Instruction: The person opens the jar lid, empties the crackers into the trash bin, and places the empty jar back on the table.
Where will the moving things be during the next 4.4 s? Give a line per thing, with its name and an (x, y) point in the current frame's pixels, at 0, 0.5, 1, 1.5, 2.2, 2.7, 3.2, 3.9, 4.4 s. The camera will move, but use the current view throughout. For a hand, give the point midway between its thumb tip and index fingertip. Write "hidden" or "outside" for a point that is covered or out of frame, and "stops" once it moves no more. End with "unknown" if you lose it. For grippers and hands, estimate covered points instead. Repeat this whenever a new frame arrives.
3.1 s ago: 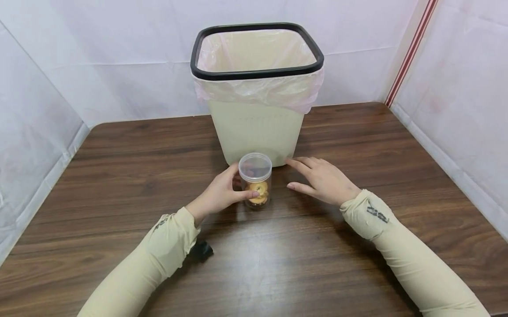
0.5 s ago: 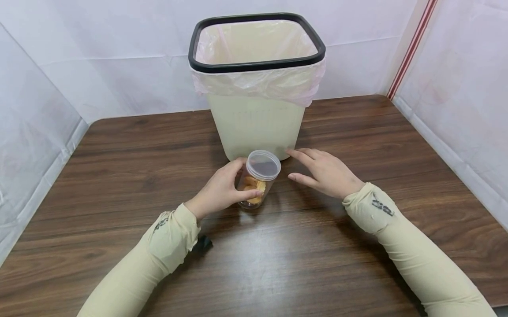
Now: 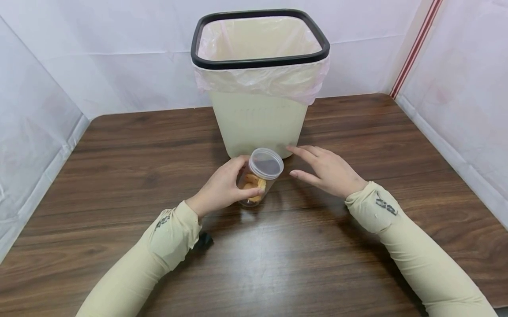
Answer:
right hand: (283, 160) (282, 157) (277, 153) (269, 154) (264, 156) (258, 157) (257, 160) (258, 164) (259, 164)

